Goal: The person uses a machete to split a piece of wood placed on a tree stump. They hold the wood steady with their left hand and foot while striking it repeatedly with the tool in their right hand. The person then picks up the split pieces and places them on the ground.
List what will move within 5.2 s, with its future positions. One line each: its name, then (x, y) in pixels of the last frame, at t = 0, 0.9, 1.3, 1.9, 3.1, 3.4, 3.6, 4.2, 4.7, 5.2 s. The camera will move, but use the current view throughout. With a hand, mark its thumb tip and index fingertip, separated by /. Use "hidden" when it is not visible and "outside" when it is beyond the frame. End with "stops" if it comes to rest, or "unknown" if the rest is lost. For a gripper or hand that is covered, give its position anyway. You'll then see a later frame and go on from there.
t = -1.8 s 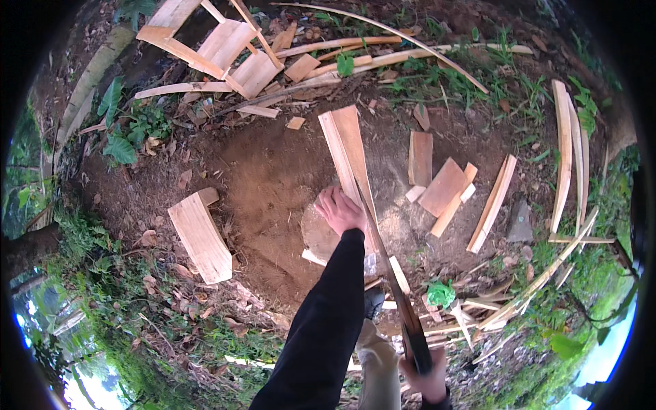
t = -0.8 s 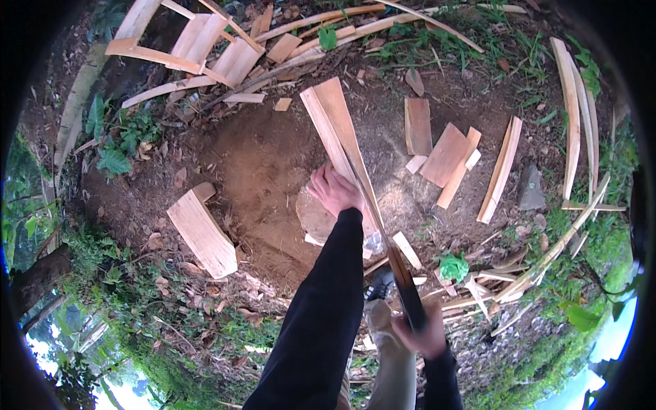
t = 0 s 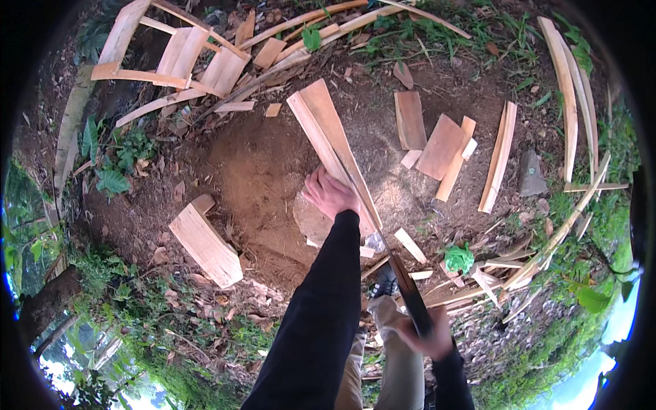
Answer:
hand saw with black and orange handle: (391, 256) (402, 283) (398, 283) (371, 219) (374, 226) (380, 237) (395, 286) (381, 228) (383, 238) (409, 286)
right hand: (398, 322)/(401, 322) (405, 359)/(415, 364) (400, 353)/(403, 340) (378, 280)/(386, 283) (381, 290)/(390, 293) (389, 308)/(398, 311) (400, 358)/(412, 365) (391, 298)/(400, 296) (392, 308)/(401, 308) (423, 368)/(435, 371)

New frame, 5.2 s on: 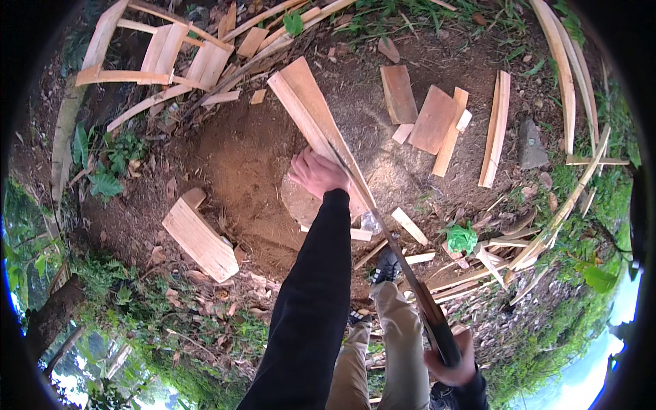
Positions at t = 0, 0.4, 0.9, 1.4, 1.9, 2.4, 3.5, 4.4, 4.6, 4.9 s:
hand saw with black and orange handle: (406, 266) (403, 265) (400, 263) (370, 192) (383, 229) (407, 272) (403, 264) (369, 203) (402, 275) (400, 272)
right hand: (427, 357)/(441, 360) (422, 352)/(429, 353) (412, 341)/(418, 326) (388, 257)/(398, 258) (403, 304)/(411, 308) (423, 354)/(425, 340) (415, 355)/(423, 349) (373, 276)/(386, 276) (409, 358)/(414, 359) (413, 356)/(423, 358)

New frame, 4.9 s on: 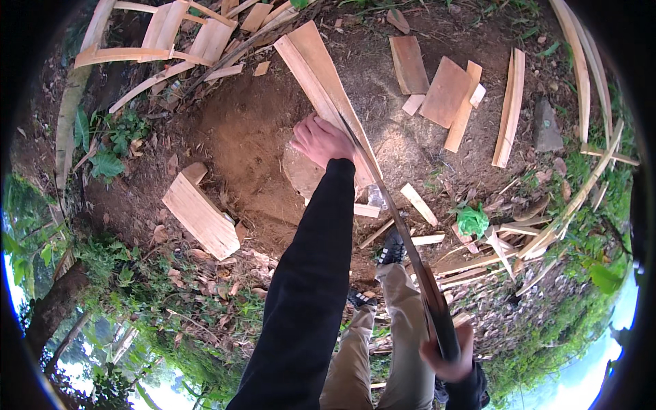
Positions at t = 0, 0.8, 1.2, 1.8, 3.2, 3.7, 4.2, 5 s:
hand saw with black and orange handle: (410, 249) (418, 267) (397, 222) (406, 269) (373, 227) (406, 264) (375, 177) (395, 246)
long pale wooden plank: (327, 100) (335, 98) (333, 100) (330, 101) (313, 107) (334, 98) (329, 94) (331, 101)
left hand: (318, 120)/(315, 116) (324, 114)/(320, 112) (320, 116)/(316, 114) (317, 118)/(314, 116) (304, 120)/(293, 121) (324, 118)/(320, 116) (321, 118)/(318, 114) (316, 114)/(312, 111)
right hand: (421, 344)/(431, 348) (427, 358)/(431, 348) (401, 320)/(409, 316) (405, 349)/(410, 336) (363, 318)/(373, 297) (404, 352)/(414, 330) (389, 279)/(400, 286) (395, 327)/(404, 329)

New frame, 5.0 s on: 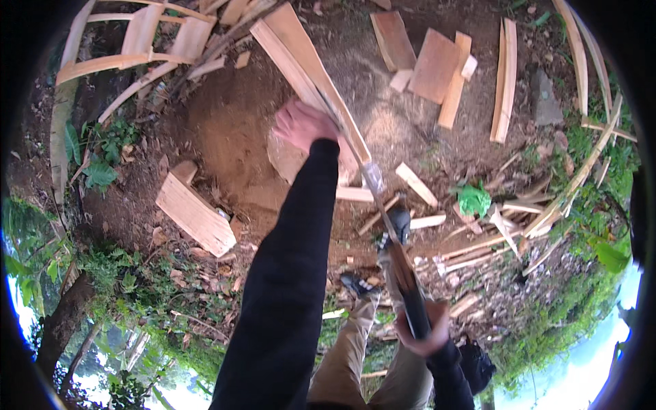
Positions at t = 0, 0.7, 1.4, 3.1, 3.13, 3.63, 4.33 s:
hand saw with black and orange handle: (390, 231) (386, 225) (399, 252) (476, 359) (482, 354) (480, 297) (482, 296)
long pale wooden plank: (311, 84) (305, 84) (308, 89) (313, 93) (314, 99) (283, 7) (337, 119)
left hand: (296, 99)/(292, 97) (288, 104)/(287, 102) (289, 102)/(288, 100) (311, 92)/(300, 96) (312, 91)/(301, 94) (289, 18)/(275, 18) (317, 109)/(333, 102)
right hand: (395, 317)/(405, 318) (405, 312)/(411, 308) (405, 338)/(414, 330) (458, 405)/(467, 404) (460, 404)/(469, 404) (446, 404)/(457, 408) (449, 400)/(458, 405)

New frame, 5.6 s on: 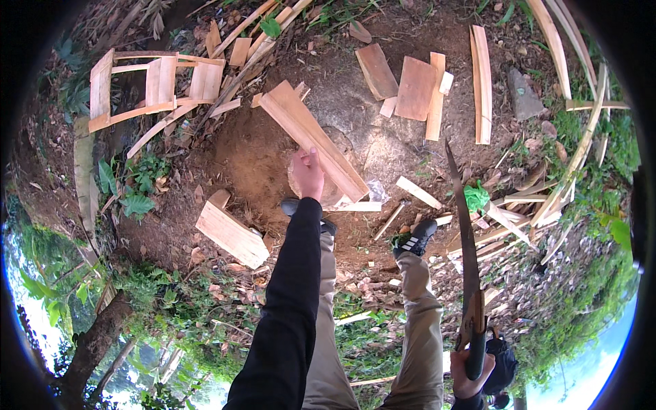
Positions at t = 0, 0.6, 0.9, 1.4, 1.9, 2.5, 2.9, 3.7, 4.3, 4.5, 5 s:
hand saw with black and orange handle: (470, 272) (398, 167) (358, 124) (356, 125) (354, 118) (354, 116) (357, 115) (355, 107) (346, 107) stops
long pale wooden plank: (313, 139) (308, 137) (311, 133) (314, 131) (313, 130) (318, 127) (328, 140) (332, 123) (326, 124) (326, 125) (320, 126)
left hand: (315, 149)/(307, 150) (324, 149)/(311, 138) (319, 153)/(312, 139) (321, 154)/(316, 140) (320, 151)/(312, 137) (320, 142)/(311, 130) (332, 164)/(329, 162) (338, 168)/(334, 163) (319, 149)/(319, 150) (319, 151)/(319, 153) (329, 154)/(325, 155)
right hand: (451, 358)/(462, 363) (388, 229)/(395, 220) (351, 175)/(365, 174) (349, 174)/(361, 171) (351, 167)/(358, 164) (352, 161)/(359, 160) (357, 162)/(363, 161) (357, 156)/(365, 153) (348, 156)/(357, 151) (344, 157)/(355, 152) (350, 156)/(361, 149)

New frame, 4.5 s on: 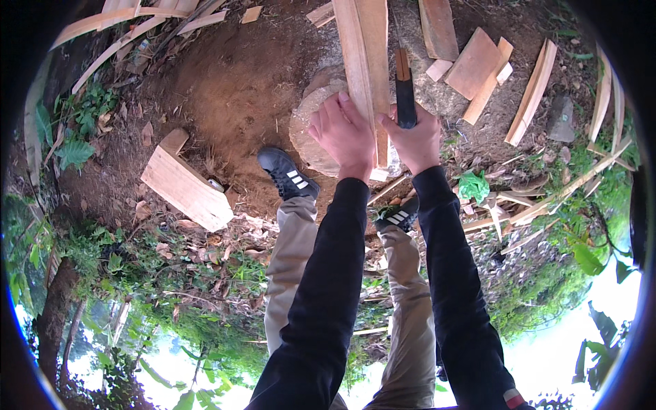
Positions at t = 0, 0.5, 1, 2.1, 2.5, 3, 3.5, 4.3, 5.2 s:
hand saw with black and orange handle: (402, 53) (400, 49) (393, 56) (390, 47) (385, 46) (386, 41) (388, 42) (381, 47) (473, 229)
long pale wooden plank: (367, 64) (357, 63) (354, 65) (344, 55) (342, 56) (341, 54) (342, 52) (337, 71) (338, 71)
left hand: (347, 96)/(344, 98) (365, 105)/(354, 103) (361, 108)/(350, 105) (347, 100)/(343, 108) (335, 90)/(335, 101) (329, 79)/(328, 84) (330, 76)/(326, 84) (335, 60)/(302, 67) (325, 71)/(316, 71)
right hand: (382, 114)/(394, 111) (391, 114)/(403, 109) (389, 117)/(399, 110) (385, 112)/(394, 106) (385, 112)/(392, 105) (381, 108)/(390, 98) (382, 102)/(386, 96) (387, 109)/(389, 90) (481, 299)/(484, 303)

